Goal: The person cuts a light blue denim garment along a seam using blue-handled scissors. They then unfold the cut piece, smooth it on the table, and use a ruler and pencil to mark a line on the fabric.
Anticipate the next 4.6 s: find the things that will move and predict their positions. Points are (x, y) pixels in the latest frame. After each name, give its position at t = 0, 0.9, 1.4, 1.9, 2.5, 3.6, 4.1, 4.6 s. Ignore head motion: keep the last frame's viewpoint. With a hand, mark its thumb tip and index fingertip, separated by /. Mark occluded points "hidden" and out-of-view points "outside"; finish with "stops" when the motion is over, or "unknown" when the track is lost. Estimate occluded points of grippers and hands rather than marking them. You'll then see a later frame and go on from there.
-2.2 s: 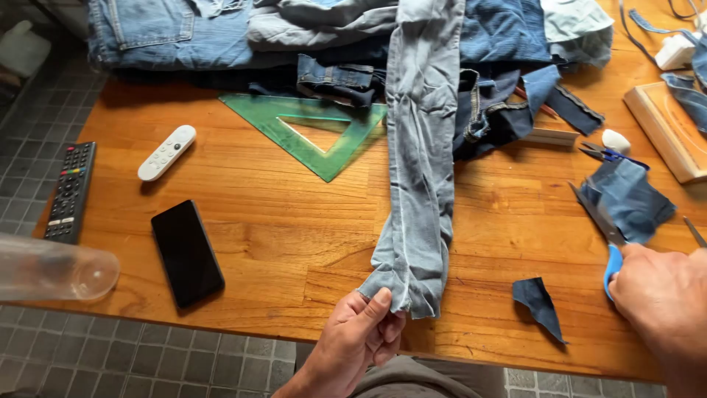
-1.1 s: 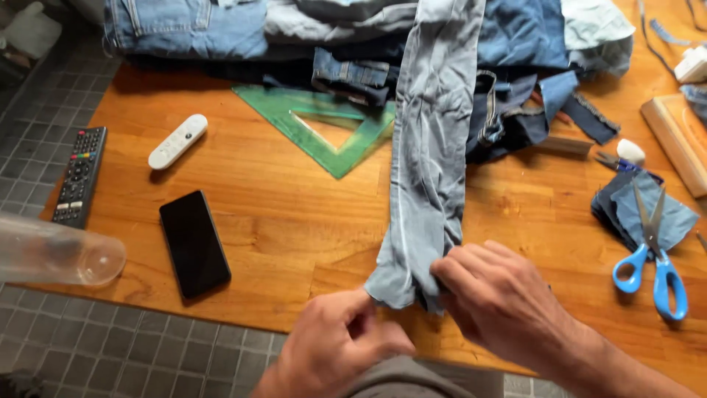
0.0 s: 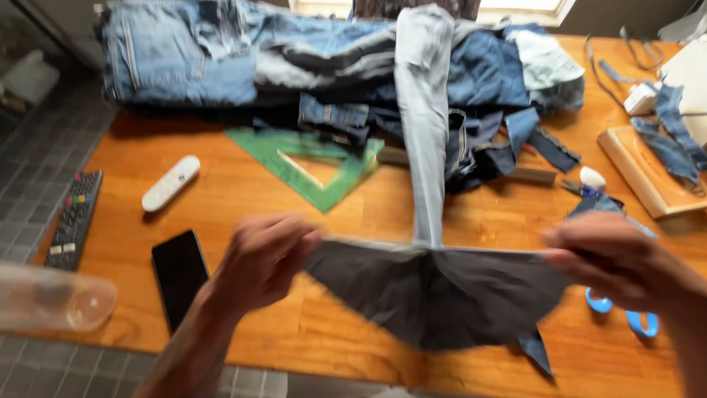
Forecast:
light blue denim piece: (426, 210) (439, 231) (437, 219) (437, 233) (429, 244) (431, 274) (445, 286) (438, 309)
left hand: (312, 238)/(296, 254) (332, 314)/(341, 312) (408, 290)/(410, 299) (341, 294)/(332, 306) (423, 304)/(407, 303) (419, 303)/(395, 301) (398, 304)/(384, 315) (382, 306)/(376, 296)
right hand: (557, 265)/(557, 251) (492, 302)/(493, 297) (437, 286)/(446, 295) (541, 302)/(575, 312) (417, 307)/(450, 300) (444, 306)/(455, 290) (499, 314)/(491, 316) (508, 313)/(507, 277)

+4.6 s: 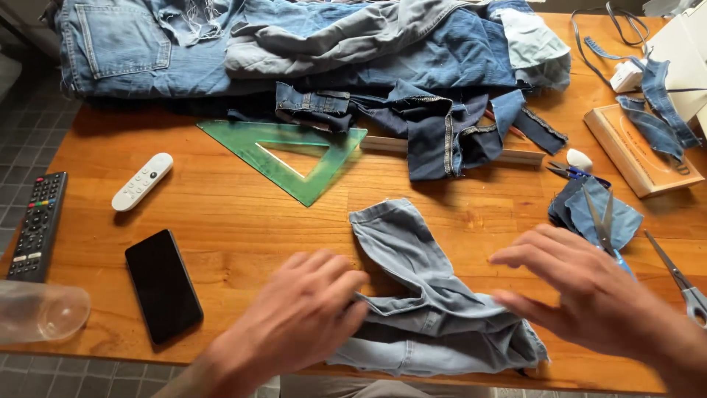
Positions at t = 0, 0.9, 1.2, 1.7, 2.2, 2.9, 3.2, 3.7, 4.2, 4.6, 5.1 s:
light blue denim piece: (425, 301) (413, 314) (413, 312) (413, 293) (429, 313) (419, 310) (415, 320) (424, 335) (417, 302) (419, 324) (451, 308)
left hand: (368, 300)/(362, 290) (394, 291)/(389, 311) (386, 317)/(378, 313) (424, 309)/(400, 311) (417, 305)/(400, 318) (341, 299)/(336, 289) (407, 273)/(392, 270) (405, 280)/(403, 291) (355, 279)/(346, 290) (418, 275)/(407, 265) (437, 283)/(430, 291)
right hand: (497, 302)/(495, 265) (453, 303)/(438, 286) (449, 320)/(442, 277) (426, 305)/(430, 296) (423, 287)/(454, 284) (471, 312)/(473, 269) (402, 276)/(409, 261) (431, 284)/(447, 285) (495, 257)/(505, 266) (422, 287)/(446, 267) (462, 313)/(501, 310)

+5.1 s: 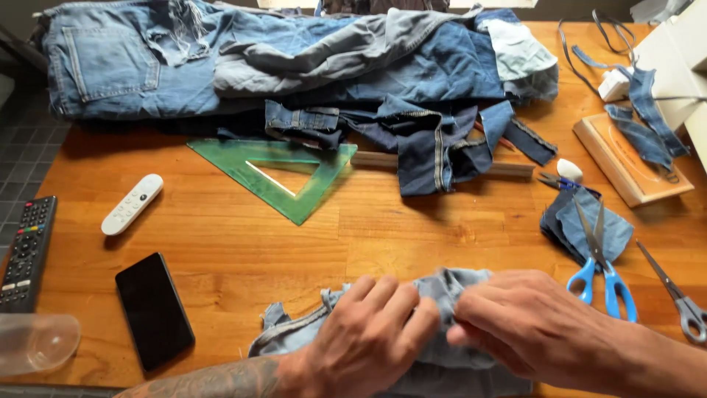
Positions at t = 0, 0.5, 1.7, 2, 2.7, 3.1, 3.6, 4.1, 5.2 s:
light blue denim piece: (442, 332) (416, 324) (403, 180) (334, 108) (364, 251) (364, 271) (356, 266) (340, 290) outside
small dark denim scrap: hidden hidden hidden outside outside outside (566, 379) hidden (675, 277)
right hand: (452, 339)/(491, 335) (547, 347)/(568, 351) (479, 235)/(491, 234) (623, 221)/(592, 231) (631, 118)/(634, 132) (584, 272)/(602, 277) (535, 391)/(537, 329) unknown

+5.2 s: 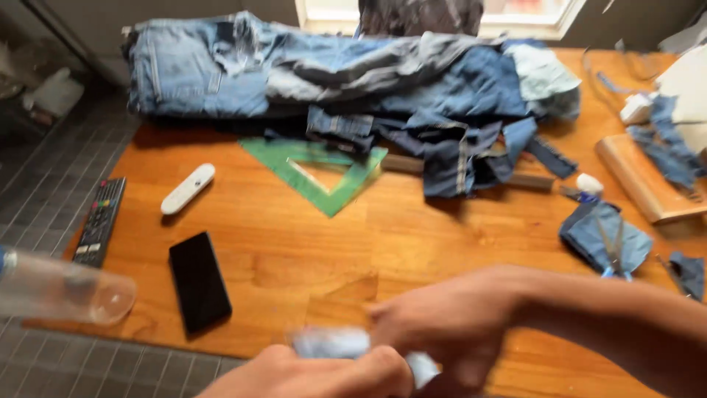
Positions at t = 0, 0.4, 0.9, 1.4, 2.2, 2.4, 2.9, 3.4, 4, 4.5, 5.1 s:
light blue denim piece: (353, 345) (461, 312) (445, 295) (427, 266) (440, 252) (438, 252) (434, 255) (436, 253) (437, 262) stops
left hand: outside (270, 255)/(275, 270) (276, 173)/(294, 170) (393, 298)/(361, 244) (380, 333)/(369, 338) (371, 341)/(348, 329) (318, 325)/(319, 342) (392, 307)/(389, 260) (344, 367)/(341, 250) (345, 306)/(330, 253) (335, 358)/(328, 246)
right hand: (431, 381)/(382, 390) (650, 348)/(609, 311) (613, 245)/(606, 242) (480, 303)/(481, 275) (421, 322)/(416, 282) (421, 347)/(414, 269) (424, 358)/(415, 274) (412, 300)/(395, 275) (476, 365)/(480, 264) (518, 302)/(511, 280) (536, 356)/(539, 259)

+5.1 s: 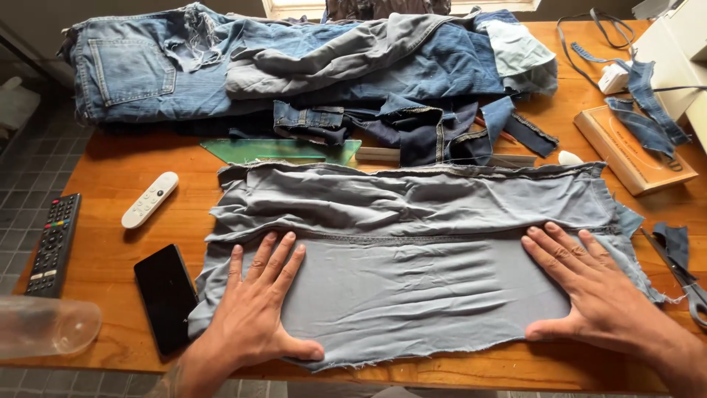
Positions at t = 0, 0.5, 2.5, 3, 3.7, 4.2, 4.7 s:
light blue denim piece: (414, 254) (414, 250) (431, 224) (429, 221) (430, 222) (431, 226) (425, 229)
blue-handled scissors: (631, 309) (631, 309) (631, 309) (631, 309) (631, 309) (606, 253) (596, 275)
grey-handled scissors: (685, 282) (685, 282) (685, 282) (685, 282) (670, 349) (668, 306) (666, 276)
left hand: (323, 361)/(301, 247) (248, 213)/(244, 178) (390, 350)/(394, 335) (415, 359)/(409, 344) (425, 356)/(418, 332) (423, 346)/(427, 321) (426, 359)/(420, 321)
right hand: (525, 338)/(522, 240) (574, 228)/(568, 213) unknown

